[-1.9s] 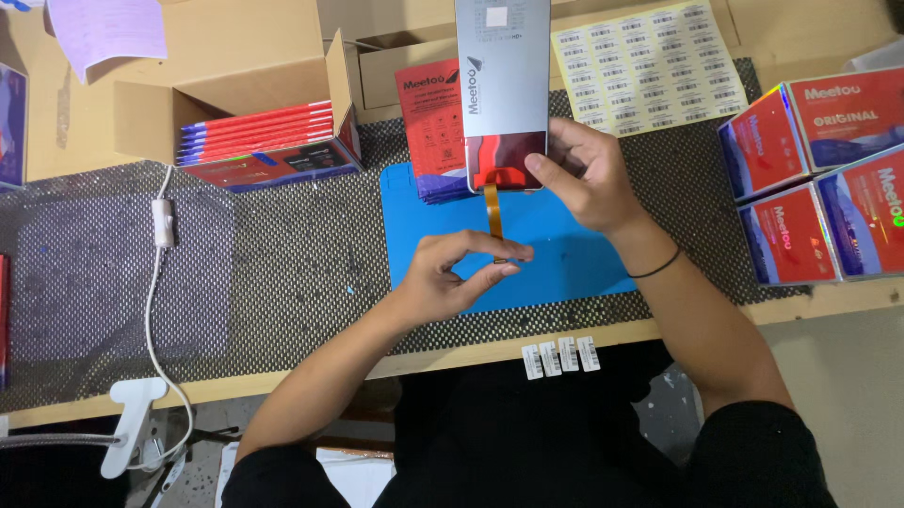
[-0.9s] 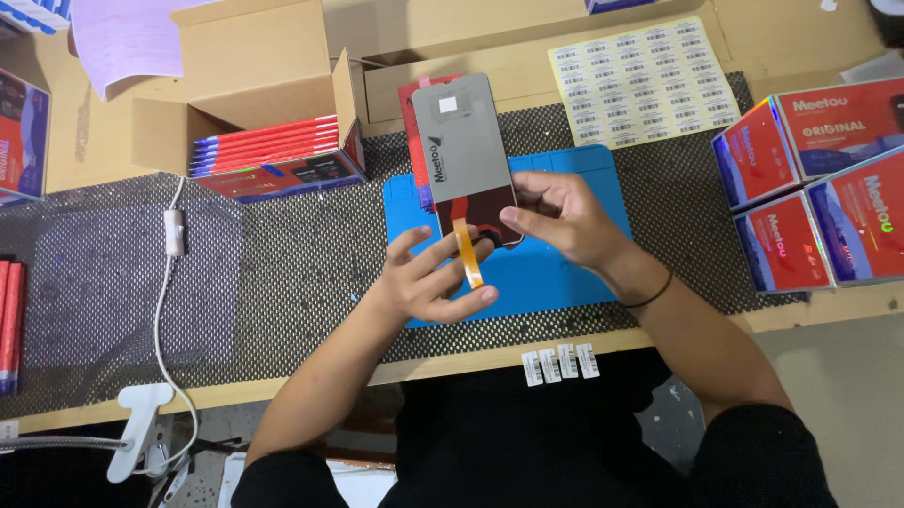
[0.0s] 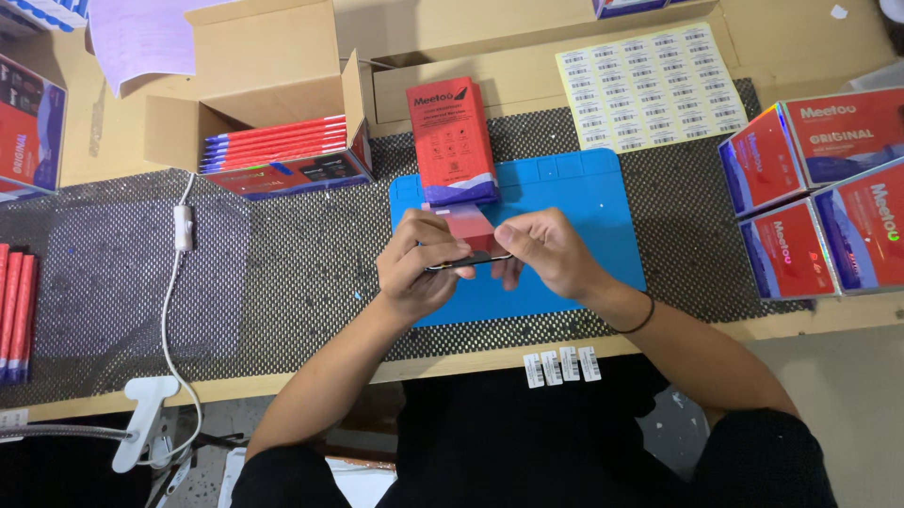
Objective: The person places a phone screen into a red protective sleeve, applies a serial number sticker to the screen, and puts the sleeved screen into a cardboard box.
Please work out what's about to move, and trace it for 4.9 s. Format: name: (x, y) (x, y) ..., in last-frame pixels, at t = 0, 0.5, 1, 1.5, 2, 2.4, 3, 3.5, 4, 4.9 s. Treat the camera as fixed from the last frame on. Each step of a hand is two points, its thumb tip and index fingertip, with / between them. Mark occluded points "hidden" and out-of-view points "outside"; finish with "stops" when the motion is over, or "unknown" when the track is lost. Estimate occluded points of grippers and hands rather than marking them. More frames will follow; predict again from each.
phone screen with orange flex cable: (463, 236) (467, 240) (470, 239) (414, 200) (438, 176) (514, 156) (521, 210) (489, 180) (464, 144) (466, 144)
clear printed protective film: hidden hidden hidden (414, 200) (438, 176) (514, 156) (521, 210) (490, 192) (500, 187) (538, 196)
left hand: (477, 266)/(470, 248) (474, 271)/(470, 249) (480, 274)/(473, 252) (345, 184)/(365, 180) (358, 172)/(367, 165) (484, 214)/(472, 195) (534, 271)/(527, 228) (512, 244)/(498, 205) (485, 220)/(446, 173) (486, 232)/(445, 173)
right hand: (497, 230)/(491, 267) (497, 231)/(496, 269) (499, 228)/(495, 265) (481, 247)/(485, 201) (510, 204)/(508, 197) (592, 119)/(594, 100) (547, 142)/(554, 133) (515, 186)/(518, 177) (566, 169)/(573, 171) (627, 146)/(635, 147)

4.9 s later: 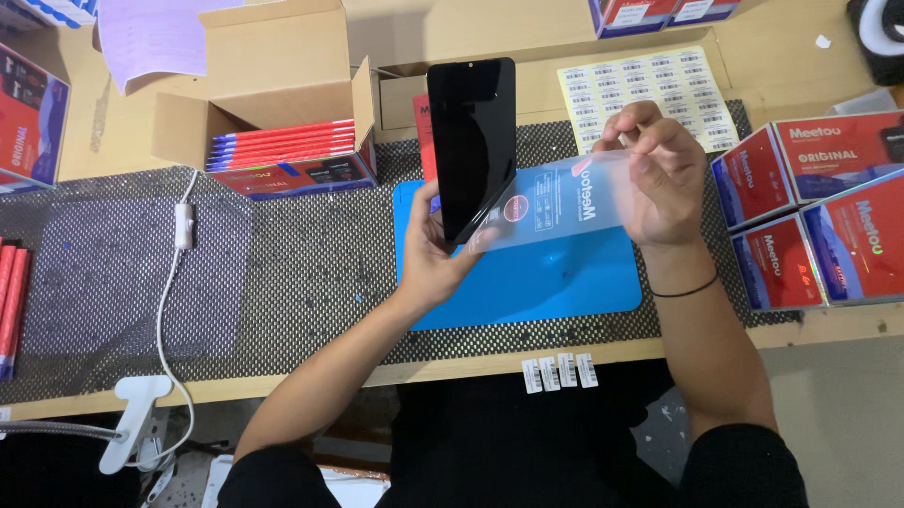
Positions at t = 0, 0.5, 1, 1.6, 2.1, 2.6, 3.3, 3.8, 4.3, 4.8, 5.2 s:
phone screen with orange flex cable: (475, 150) (477, 151) (483, 153) (484, 155) (483, 153) (472, 147) (476, 139) (493, 146) (491, 144) (481, 139) (456, 133)
clear printed protective film: (544, 202) (549, 204) (548, 206) (551, 207) (549, 206) (522, 193) (464, 261) (456, 292) (457, 290) (463, 276) (465, 230)
left hand: (492, 236)/(453, 177) (493, 242)/(455, 178) (492, 245)/(458, 181) (491, 245)/(459, 185) (487, 243)/(458, 187) (488, 236)/(450, 174) (488, 237)/(449, 158) (485, 236)/(460, 166) (487, 232)/(464, 163) (489, 235)/(460, 167) (464, 221)/(423, 157)
right hand: (631, 156)/(639, 157) (646, 154)/(652, 149) (642, 155)/(649, 152) (640, 157)/(647, 155) (640, 158)/(646, 155) (613, 176)/(618, 182) (443, 343)/(435, 342) (430, 369)/(421, 363) (435, 367)/(423, 360) (442, 355)/(427, 346) (485, 313)/(485, 307)

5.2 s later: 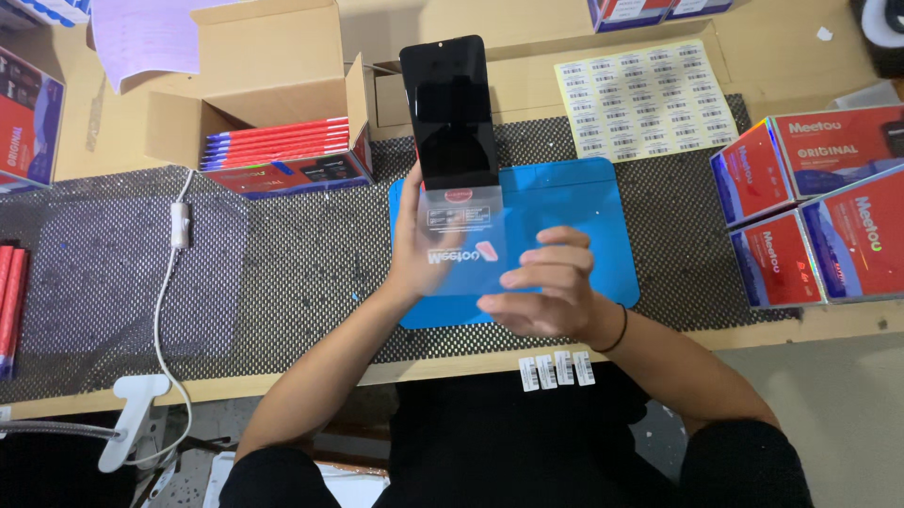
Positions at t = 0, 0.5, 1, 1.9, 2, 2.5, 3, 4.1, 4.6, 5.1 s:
phone screen with orange flex cable: (452, 127) (455, 130) (466, 133) (474, 138) (470, 138) (472, 140) (464, 136) (462, 136) (508, 165) (473, 146)
clear printed protective film: (460, 226) (531, 213) (533, 209) (533, 209) (531, 210) (530, 209) (526, 205) (528, 226) (537, 213) (487, 163)
left hand: (461, 216)/(418, 152) (473, 222)/(420, 153) (480, 227)/(434, 153) (476, 235)/(445, 165) (475, 234)/(444, 166) (476, 236)/(445, 168) (472, 232)/(439, 163) (477, 222)/(437, 148) (501, 239)/(481, 168) (480, 224)/(453, 164)
right hand: (481, 309)/(482, 303) (627, 200)/(627, 201) (635, 197)/(634, 198) (635, 196)/(634, 197) (634, 196)/(633, 198) (631, 199)/(629, 198) (629, 202)/(630, 199) (600, 230)/(610, 226) (612, 190)/(619, 196) (593, 147)/(597, 138)

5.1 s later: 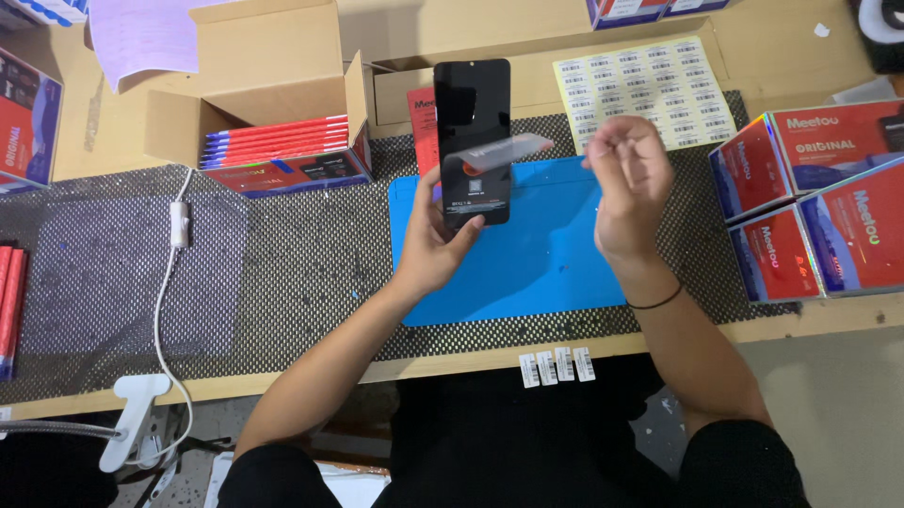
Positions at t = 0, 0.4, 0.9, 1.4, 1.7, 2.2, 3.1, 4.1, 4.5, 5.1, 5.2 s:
phone screen with orange flex cable: (473, 144) (456, 134) (525, 188) (512, 199) (511, 197) (502, 188) (514, 200) stops
clear printed protective film: (487, 161) (456, 134) (525, 188) (513, 199) (512, 197) (506, 198) (518, 203) stops
left hand: (481, 222)/(454, 161) (470, 211)/(438, 154) (499, 249)/(502, 196) (504, 242)/(497, 210) (502, 238)/(497, 209) (493, 223)/(486, 198) (505, 236)/(502, 212) (489, 223)/(507, 210) (490, 222)/(510, 211) (501, 228)/(506, 214) (503, 230)/(507, 215)
right hand: (593, 144)/(597, 134) (496, 197)/(494, 178) (586, 119)/(585, 108) (561, 139)/(563, 133) (558, 139)/(567, 136) (562, 160)/(567, 161) (562, 157)/(569, 154) (567, 138)/(574, 141) stops

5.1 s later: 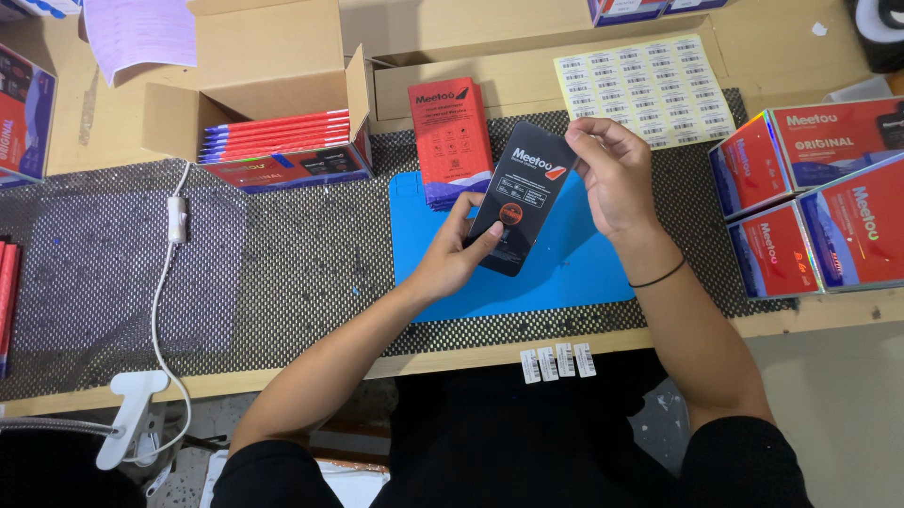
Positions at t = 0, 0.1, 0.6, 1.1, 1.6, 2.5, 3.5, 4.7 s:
phone screen with orange flex cable: (520, 198) (520, 197) (509, 185) (511, 187) (522, 195) (531, 212) (503, 191) (506, 187)
clear printed protective film: (520, 198) (520, 197) (509, 185) (511, 187) (522, 195) (531, 212) hidden hidden
left hand: (503, 223)/(508, 209) (504, 225)/(509, 210) (497, 214)/(497, 193) (500, 216)/(497, 197) (509, 224)/(511, 203) (502, 241)/(508, 219) (494, 229)/(496, 195) (513, 230)/(507, 199)
right hand: (571, 131)/(573, 131) (570, 133)/(572, 131) (540, 149)/(537, 130) (511, 195)/(515, 186) (546, 147)/(536, 182) (565, 160)/(509, 147) (525, 164)/(534, 173) (585, 386)/(591, 348)

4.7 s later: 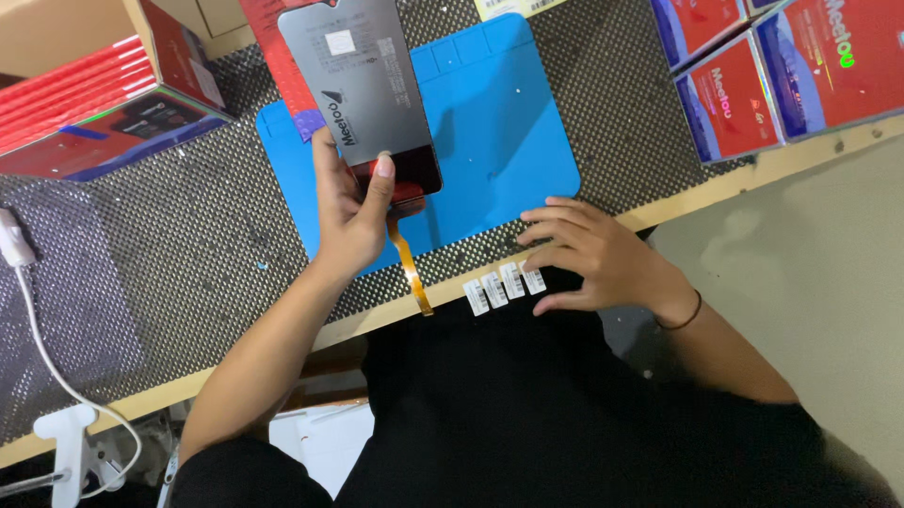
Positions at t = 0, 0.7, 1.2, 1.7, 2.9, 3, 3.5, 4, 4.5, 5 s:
phone screen with orange flex cable: (362, 104) (360, 102) (368, 103) (341, 97) (377, 99) (383, 95) (389, 92) (417, 29) outside outside
white barcode sticker: (533, 277) (515, 242) (320, 126) (300, 101) (352, 89) (352, 84) (359, 76) outside outside outside
red protective sleeve: (280, 59) (280, 59) (280, 59) (280, 59) (280, 59) (280, 59) (278, 45) (298, 86) (299, 81) (328, 97)
left hand: (391, 161)/(369, 122) (378, 157)/(356, 123) (369, 153)/(357, 121) (351, 155)/(333, 116) (328, 149)/(333, 118) (271, 123)/(275, 100) (273, 106)/(242, 62) (300, 113)/(246, 47) (343, 144)/(235, 45) (365, 163)/(270, 59)
right hand: (527, 311)/(528, 269) (505, 249)/(532, 243) (347, 142)/(346, 102) (325, 89)/(343, 38) (378, 57)/(360, 28) (378, 44)/outside (386, 38)/outside outside outside outside

